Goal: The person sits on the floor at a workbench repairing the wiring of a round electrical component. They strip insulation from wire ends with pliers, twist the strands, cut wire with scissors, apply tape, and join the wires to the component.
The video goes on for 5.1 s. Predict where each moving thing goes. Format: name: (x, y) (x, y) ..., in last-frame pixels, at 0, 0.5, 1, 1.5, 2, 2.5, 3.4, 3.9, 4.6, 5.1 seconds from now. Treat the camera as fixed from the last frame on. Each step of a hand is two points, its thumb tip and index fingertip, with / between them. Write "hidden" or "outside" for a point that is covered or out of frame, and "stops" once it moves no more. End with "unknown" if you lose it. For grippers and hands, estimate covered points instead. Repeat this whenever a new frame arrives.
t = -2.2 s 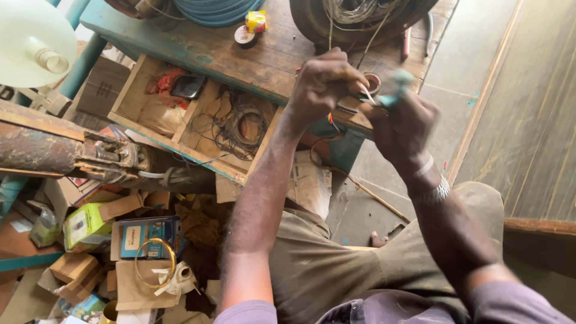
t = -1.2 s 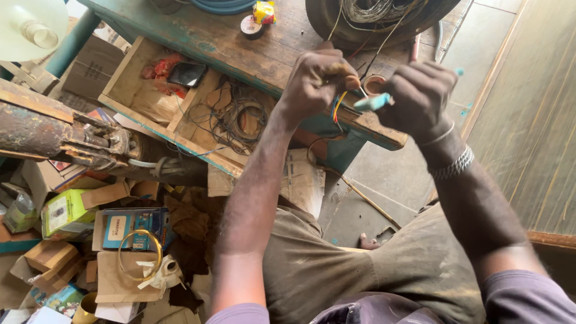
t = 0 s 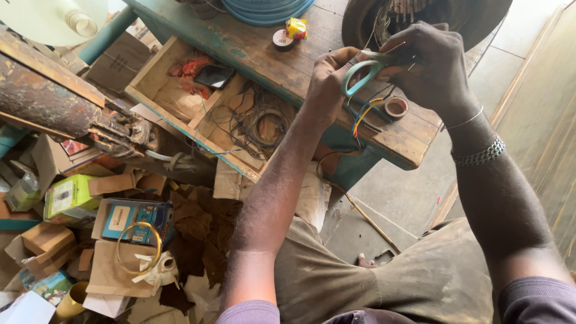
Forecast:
teal-handled scissors: (376, 65) (378, 70) (397, 74) (405, 87) (390, 71) (397, 71) (408, 86) (398, 76) (532, 114) (403, 98)
white motor lead wire: (368, 42) (367, 44) (377, 41) (372, 42) (364, 46) (362, 49) (362, 54) (354, 54) (344, 55) (344, 46)
left hand: (363, 53)/(372, 61) (373, 61)/(378, 63) (393, 67)/(399, 63) (390, 59)/(394, 69) (380, 72)/(385, 68) (387, 77)/(387, 71) (385, 83)/(388, 76) (381, 88)/(382, 77) (362, 83)/(362, 79) (345, 80)/(340, 71)
right hand: (373, 72)/(391, 51) (379, 74)/(399, 59) (404, 72)/(427, 61) (412, 90)/(433, 61) (390, 83)/(405, 65) (392, 79)/(409, 72) (406, 104)/(424, 78) (397, 90)/(399, 80) (533, 66)/(545, 57) (405, 104)/(415, 94)

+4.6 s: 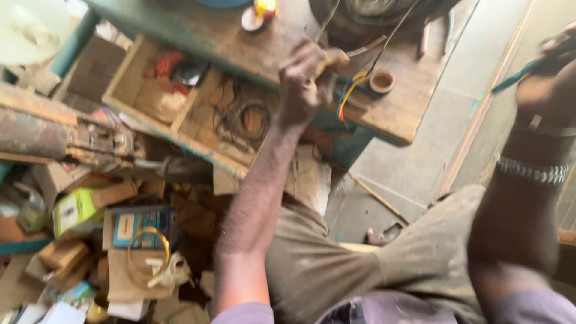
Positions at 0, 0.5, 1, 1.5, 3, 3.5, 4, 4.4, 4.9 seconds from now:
teal-handled scissors: (536, 67) (391, 68) (411, 50) (389, 69) stops
white motor lead wire: (322, 29) (319, 19) (313, 19) (303, 51) stops
left hand: (345, 58)/(343, 53) (323, 58)/(318, 49) (284, 51)/(282, 39) (259, 145)/(250, 133) (286, 149)/(278, 145) (279, 141)/(272, 138) (272, 178)/(263, 173) (265, 208)/(254, 201) (422, 177)/(411, 148)
right hand: (535, 10)/outside (396, 73)/(406, 60) (411, 60)/(414, 52) (379, 44)/(382, 35) unknown

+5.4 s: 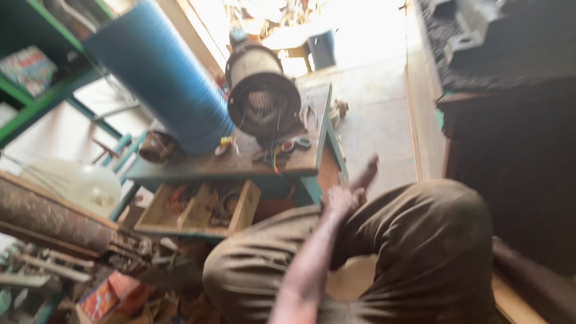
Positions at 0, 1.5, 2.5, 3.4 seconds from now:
white motor lead wire: (236, 144) (261, 141) (255, 140) (254, 148)
left hand: (371, 193)/(348, 174) (263, 153)/(259, 132) (282, 139)/(282, 139) (273, 147)/(274, 147)
right hand: (448, 217)/(450, 216) (307, 146)/(303, 132) (294, 151)/(290, 147) (289, 137)/(288, 138)

